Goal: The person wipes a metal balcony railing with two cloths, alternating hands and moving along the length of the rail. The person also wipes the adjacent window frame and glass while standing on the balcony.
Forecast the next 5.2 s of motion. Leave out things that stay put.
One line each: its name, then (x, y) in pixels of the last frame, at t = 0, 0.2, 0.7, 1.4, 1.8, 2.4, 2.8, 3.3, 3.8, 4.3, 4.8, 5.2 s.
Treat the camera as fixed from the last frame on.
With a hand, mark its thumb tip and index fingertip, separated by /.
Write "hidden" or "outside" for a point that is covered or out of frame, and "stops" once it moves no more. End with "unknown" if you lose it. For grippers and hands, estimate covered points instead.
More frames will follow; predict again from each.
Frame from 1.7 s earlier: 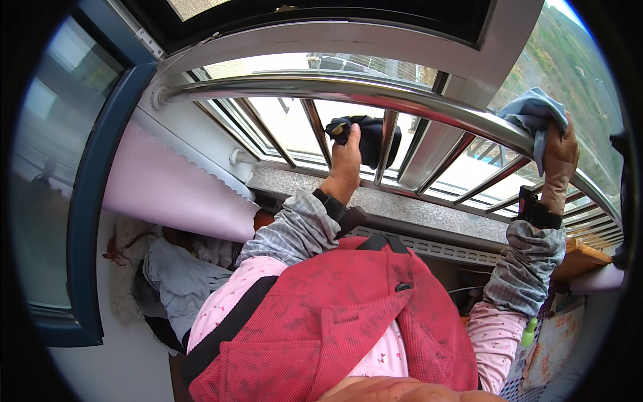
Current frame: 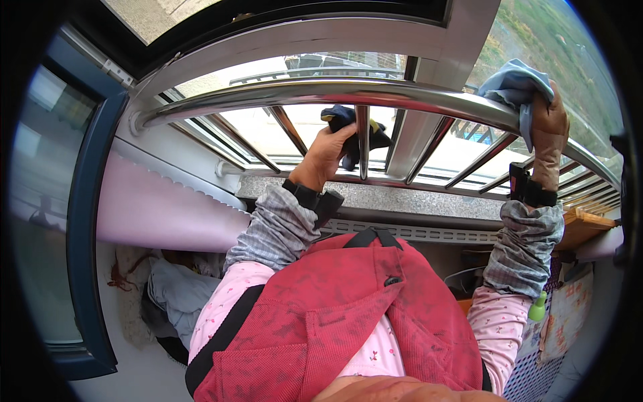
light blue cloth: (517, 86) (518, 86) (520, 88) (523, 88) (521, 86) (523, 87) (526, 89) stops
dark navy and yellow cloth: (357, 133) (393, 135) (398, 120) (342, 120) (346, 154) (377, 163) (371, 165) (399, 137) (379, 165) (401, 138) (356, 161) (381, 153)
left hand: (354, 122)/(359, 124) (377, 107)/(385, 105) (357, 88)/(377, 81) (328, 107)/(333, 108) (354, 155)/(358, 156) (367, 146)/(369, 148) (360, 149)/(362, 152) (370, 108)/(380, 106) (374, 151)/(370, 152) (362, 103)/(368, 103) (360, 163)/(360, 162) (359, 135)/(368, 133)
right hand: (538, 86)/(536, 75) (537, 87)/(536, 76) (539, 89)/(538, 78) (541, 91)/(545, 78) (539, 85)/(540, 75) (541, 88)/(543, 75) (544, 90)/(547, 77) (547, 93)/(549, 81) (547, 95)/(551, 81) (543, 90)/(543, 80) (542, 90)/(543, 77) (546, 92)/(548, 80)

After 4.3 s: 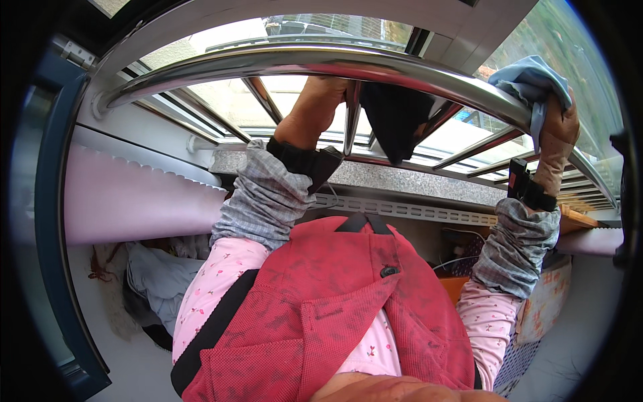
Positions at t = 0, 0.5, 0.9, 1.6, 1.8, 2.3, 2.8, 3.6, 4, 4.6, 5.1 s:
light blue cloth: (532, 83) (532, 82) (536, 84) (548, 98) (551, 100) (560, 106) (559, 115) (500, 64) (480, 53) (536, 83) (534, 84)
dark navy and yellow cloth: (394, 116) (339, 134) (368, 129) (239, 159) (272, 159) (230, 158) (224, 162) (350, 169) (345, 134) (372, 129) (387, 105)
left hand: (352, 75)/(359, 75) (343, 138)/(342, 136) (345, 109)/(355, 106) (223, 154)/(234, 149) (250, 152)/(266, 145) (202, 150)/(218, 148) (198, 151)/(216, 144) (331, 155)/(347, 154) (360, 144)/(354, 129) (381, 124)/(373, 111) (403, 85)/(392, 77)
right hand: (552, 89)/(552, 79) (549, 88)/(552, 76) (553, 91)/(556, 80) (563, 104)/(557, 92) (566, 105)/(560, 94) (572, 116)/(565, 106) (574, 122)/(570, 110) (524, 72)/(525, 53) (508, 64)/(512, 53) (554, 82)/(555, 69) (552, 83)/(551, 71)

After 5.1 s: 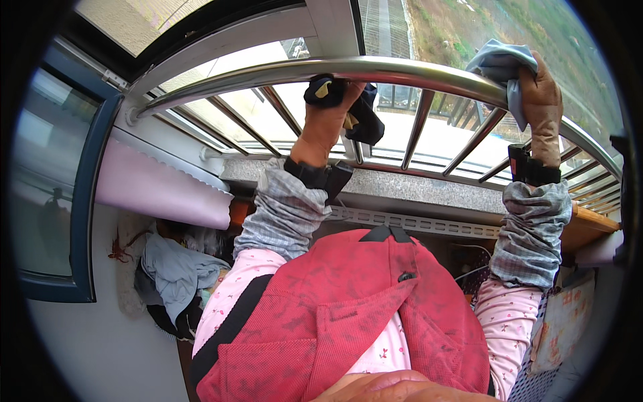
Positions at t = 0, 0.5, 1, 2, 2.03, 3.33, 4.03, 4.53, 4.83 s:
light blue cloth: (502, 66) (507, 67) (505, 68) (504, 66) (504, 67) (344, 62) (355, 59) (350, 62) (345, 49)
dark navy and yellow cloth: (352, 108) (354, 145) (356, 151) (423, 141) (421, 146) (298, 55) (320, 47) (316, 48) (297, 44)
left hand: (362, 88)/(355, 83) (373, 141)/(368, 141) (375, 145)/(370, 145) (430, 137)/(429, 123) (428, 143)/(429, 130) (325, 57)/(304, 11) (338, 51)/(333, 15) (339, 52)/(334, 21) (320, 35)/(315, 7)

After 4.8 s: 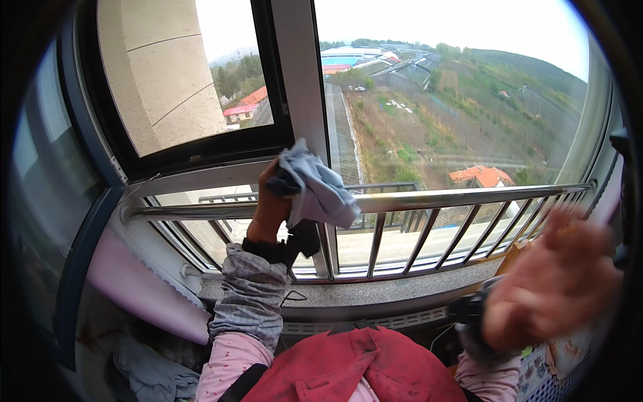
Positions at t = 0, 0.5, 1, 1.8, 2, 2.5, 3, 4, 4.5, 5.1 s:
light blue cloth: (320, 189) (367, 234) (331, 243) (304, 209) (305, 209) (297, 208) (299, 209) (292, 208) (297, 210) (303, 207)
dark navy and yellow cloth: (284, 185) (340, 260) (369, 273) (469, 188) (413, 186) (440, 189) (516, 183) (472, 233) (451, 230) (436, 260)
left hand: (302, 178)/(297, 153) (363, 254)/(353, 228) (282, 215)/(306, 214) (295, 189)/(290, 187) (296, 188)/(291, 185) (289, 186)/(285, 182) (289, 187)/(285, 182) (286, 185)/(280, 178) (289, 188)/(282, 183) (293, 191)/(287, 186)
right hand: (486, 274)/(521, 232) (356, 267)/(370, 222) (347, 281)/(367, 233) (468, 193)/(475, 177) (411, 198)/(417, 180) (437, 194)/(445, 184) (518, 181)/(526, 180) (486, 231)/(480, 227) (449, 226)/(465, 221) (435, 257)/(449, 254)

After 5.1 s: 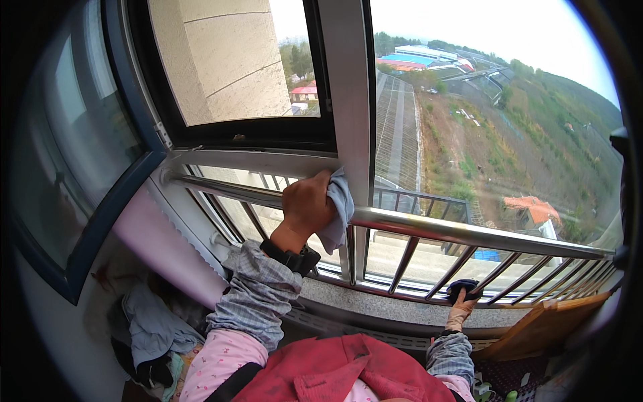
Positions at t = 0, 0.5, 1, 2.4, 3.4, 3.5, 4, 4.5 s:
dark navy and yellow cloth: (464, 290) (499, 257) (474, 279) (454, 262) (442, 287) (452, 288) (420, 272) (406, 249)
left hand: (332, 189)/(327, 183) (332, 187)/(329, 178) (334, 184)/(330, 178) (333, 187)/(329, 170) (334, 185)/(330, 171) (334, 185)/(330, 171) (334, 186)/(330, 173) (336, 187)/(331, 178)
right hand: (464, 288)/(478, 288) (501, 252)/(518, 251) (473, 283)/(490, 280) (447, 261)/(453, 254) (435, 291)/(441, 282) (440, 294)/(450, 285) (401, 286)/(410, 273) (396, 244)/(403, 235)

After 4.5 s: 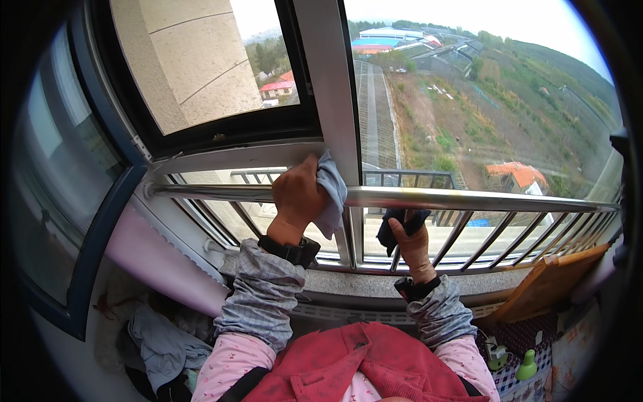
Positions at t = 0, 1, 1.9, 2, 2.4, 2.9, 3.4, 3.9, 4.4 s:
light blue cloth: (332, 192) (334, 192) (339, 193) (340, 194) (344, 196) (351, 199) (324, 197) (439, 206) (449, 202)
dark navy and yellow cloth: (401, 225) (400, 234) (485, 216) (487, 201) (404, 189) (455, 188) (466, 191) (526, 192) (571, 198)
left hand: (323, 172)/(316, 164) (323, 176)/(319, 167) (331, 176)/(324, 176) (331, 177)/(325, 176) (338, 181)/(329, 179) (343, 188)/(333, 183) (324, 183)/(311, 170) (436, 194)/(432, 178) (445, 189)/(440, 183)
right hand: (390, 221)/(396, 212) (389, 235)/(393, 226) (482, 217)/(494, 206) (477, 201)/(490, 189) (390, 199)/(405, 177) (446, 189)/(465, 175) (459, 193)/(464, 178) (519, 194)/(537, 185) (570, 198)/(575, 191)

